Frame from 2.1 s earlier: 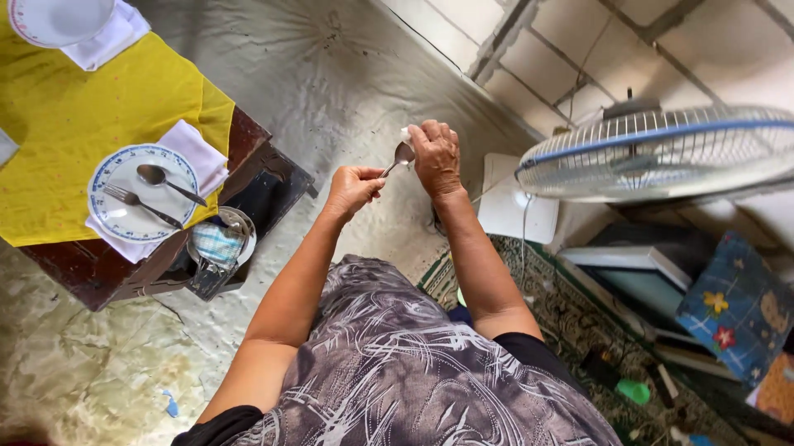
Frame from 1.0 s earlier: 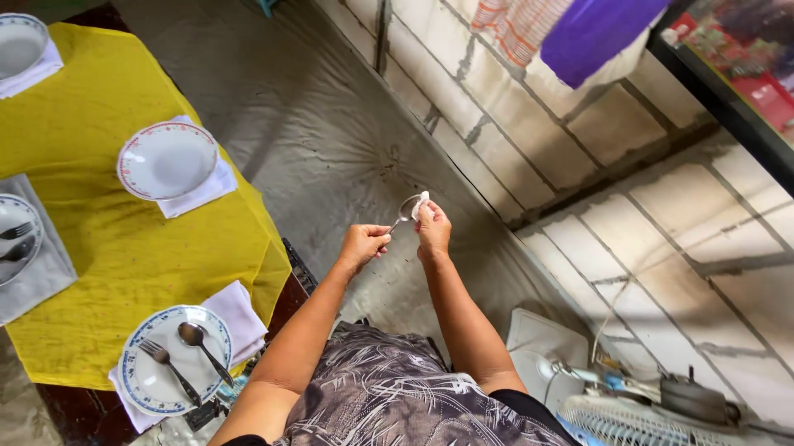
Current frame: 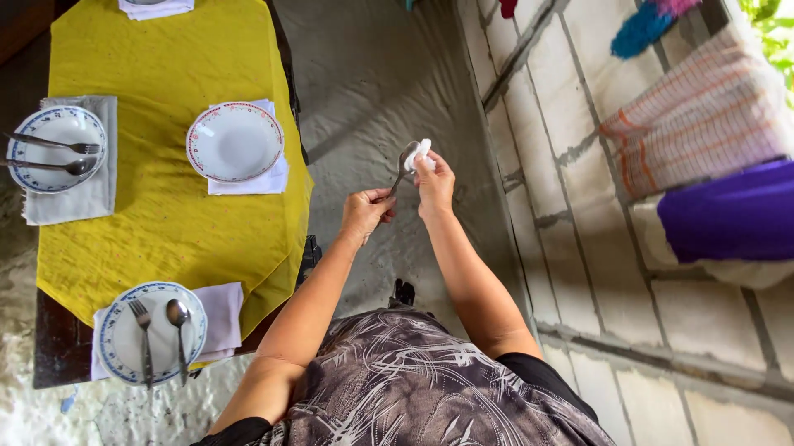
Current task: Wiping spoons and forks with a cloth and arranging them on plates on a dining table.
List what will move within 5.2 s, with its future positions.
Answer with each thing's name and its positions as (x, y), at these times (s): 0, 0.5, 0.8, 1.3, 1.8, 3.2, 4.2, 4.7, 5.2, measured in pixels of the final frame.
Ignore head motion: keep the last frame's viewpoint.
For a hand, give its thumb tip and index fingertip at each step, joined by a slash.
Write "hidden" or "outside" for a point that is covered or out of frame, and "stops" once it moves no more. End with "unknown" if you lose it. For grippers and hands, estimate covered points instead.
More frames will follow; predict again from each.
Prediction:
metal spoon: (397, 181) (390, 154) (346, 142) (275, 129) (244, 139) (228, 126) (230, 156) (246, 141) (264, 127)
crumpled white wiping tissue: (421, 155) (395, 129) (351, 128) (290, 129) (264, 133) (215, 73) (251, 139) (282, 126) (290, 119)
left hand: (395, 199)/(394, 192) (391, 166)/(388, 163) (339, 139)/(338, 137) (248, 116)/(252, 119) (204, 129)/(209, 135) (224, 113)/(222, 113) (224, 146)/(224, 147) (242, 139)/(238, 142) (250, 150)/(246, 149)
right hand: (417, 156)/(419, 149) (390, 131)/(391, 131) (353, 131)/(354, 126) (295, 132)/(294, 128) (265, 137)/(267, 135) (218, 82)/(205, 73) (252, 146)/(249, 142) (281, 132)/(279, 125) (289, 122)/(287, 114)

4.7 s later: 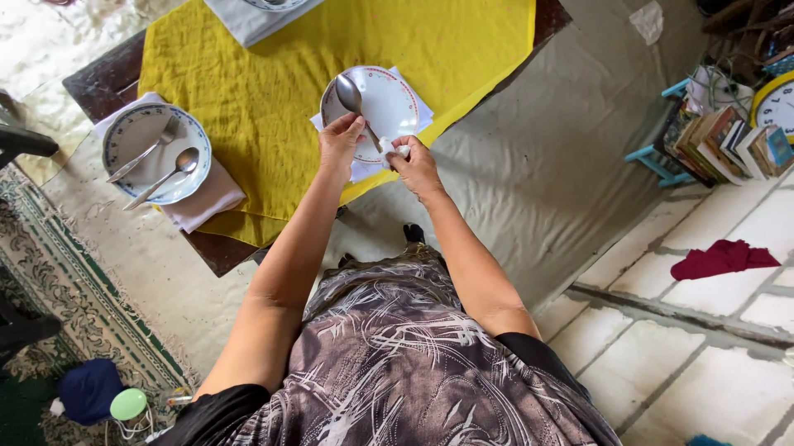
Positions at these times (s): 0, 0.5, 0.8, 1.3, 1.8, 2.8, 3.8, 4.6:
metal spoon: (365, 121) (397, 121) (388, 121) (385, 120) (385, 120) (385, 120) hidden hidden
crumpled white wiping tissue: (393, 150) (417, 142) (415, 138) (406, 109) (354, 136) (187, 297) outside outside
left hand: (361, 119)/(359, 115) (359, 129)/(360, 123) (352, 130)/(352, 124) (343, 134)/(342, 127) (315, 173)/(311, 165) (156, 343)/(151, 333) outside outside
right hand: (387, 154)/(393, 146) (413, 143)/(420, 136) (408, 136)/(417, 130) (399, 111)/(402, 95) (356, 131)/(351, 123) (183, 290)/(179, 281) outside outside

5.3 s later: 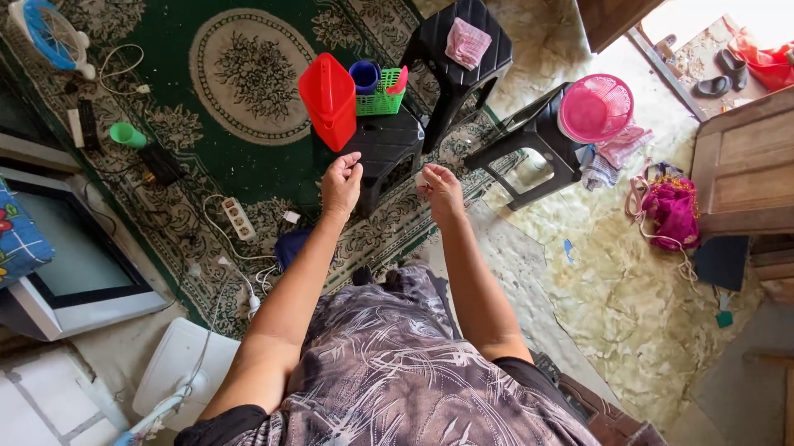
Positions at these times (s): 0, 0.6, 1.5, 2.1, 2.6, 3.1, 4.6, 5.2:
crumpled white wiping tissue: (422, 180) (431, 81) hidden hidden outside (416, 20) (293, 49) (271, 112)
metal fork: hidden hidden hidden hidden (406, 4) (387, 49) (317, 94) (302, 137)
left hand: (361, 164)/(358, 156) (377, 86)/(371, 78) (384, 70)/(377, 69) (381, 78)/(374, 75) (392, 54)/(382, 46) (380, 76)/(386, 69) (320, 108)/(334, 104) (322, 150)/(320, 140)
right hand: (427, 166)/(426, 165) (421, 78)/(423, 74) (398, 68)/(392, 65) (410, 38)/(403, 30) outside (409, 18)/(411, 11) (304, 62)/(305, 67) (280, 119)/(281, 123)

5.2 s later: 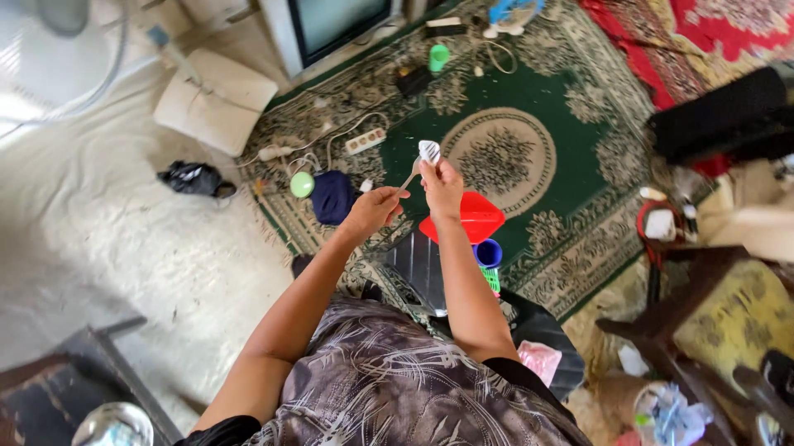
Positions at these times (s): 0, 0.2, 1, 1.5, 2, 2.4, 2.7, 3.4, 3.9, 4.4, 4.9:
crumpled white wiping tissue: (429, 152) (403, 144) (259, 168) (129, 222) (9, 303) outside outside outside outside outside outside
metal fork: (408, 180) (381, 181) (234, 205) (118, 266) (16, 349) outside outside outside outside outside outside
left hand: (397, 197)/(407, 197) (372, 199)/(381, 199) (231, 225)/(244, 220) (124, 287)/(137, 277) (30, 365)/(46, 351) outside outside outside outside outside outside
right hand: (423, 160)/(421, 162) (398, 154)/(398, 156) (259, 167)/(262, 157) (125, 229)/(129, 211) (8, 304)/(6, 289) outside outside outside outside outside outside

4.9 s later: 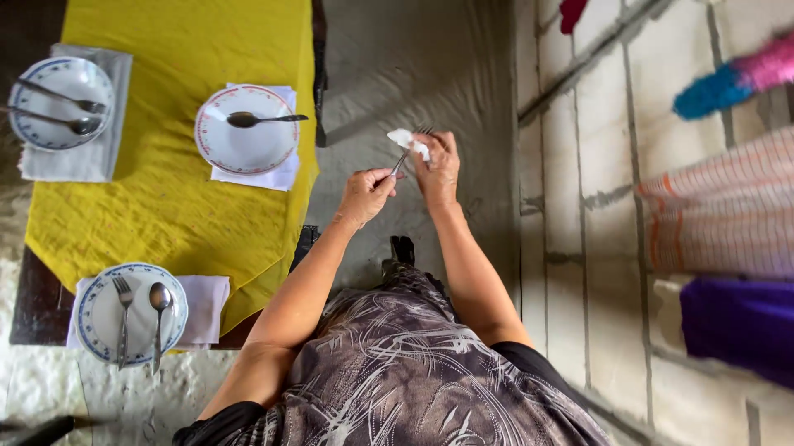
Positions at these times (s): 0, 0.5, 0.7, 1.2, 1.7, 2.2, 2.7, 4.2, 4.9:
crumpled white wiping tissue: (409, 141) (391, 81) (391, 49) (339, 60) (306, 114) (298, 98) (292, 93) (300, 158) (297, 164)
metal fork: (399, 164) (384, 115) (368, 108) (316, 129) (282, 129) (277, 136) (289, 127) (291, 154) (273, 157)
left hand: (394, 178)/(400, 174) (384, 135)/(386, 130) (368, 131)/(372, 125) (320, 154)/(326, 148) (286, 155)/(293, 150) (280, 164)/(286, 159) (292, 158)/(298, 152) (271, 150)/(272, 147) (239, 149)/(237, 147)
right hand: (416, 145)/(417, 134) (403, 80)/(399, 69) (402, 53)/(401, 45) (349, 67)/(348, 59) (303, 120)/(295, 111) (305, 108)/(297, 104) (293, 105)/(286, 110) (292, 160)/(292, 157) (295, 165)/(302, 163)

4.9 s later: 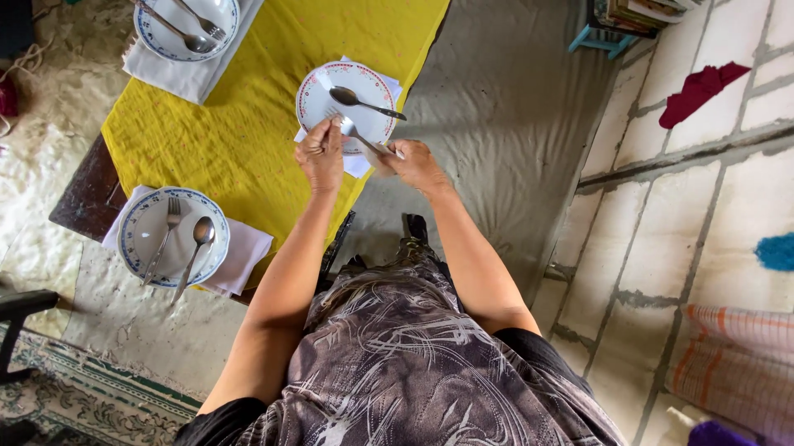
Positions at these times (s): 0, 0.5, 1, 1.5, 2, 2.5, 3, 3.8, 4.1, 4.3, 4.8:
crumpled white wiping tissue: (382, 156) (385, 144) (384, 137) (383, 140) (378, 127) (338, 143) (274, 258) (210, 406) (163, 438) outside outside
metal fork: (366, 142) (349, 124) (354, 126) (350, 126) (353, 130) (353, 130) (353, 130) (353, 130) (353, 130) (353, 130) hidden
left hand: (338, 121)/(336, 119) (311, 105)/(312, 105) (320, 128)/(312, 123) (319, 140)/(313, 137) (320, 151)/(315, 145) (296, 193)/(291, 188) (251, 310)/(245, 304) outside outside outside outside
right hand: (381, 157)/(386, 157) (380, 138)/(384, 143) (380, 136)/(385, 141) (379, 141)/(373, 132) (373, 123)/(374, 121) (347, 152)/(330, 141) (279, 259)/(277, 261) (206, 403)/(203, 397) (157, 437)/(159, 429) outside outside

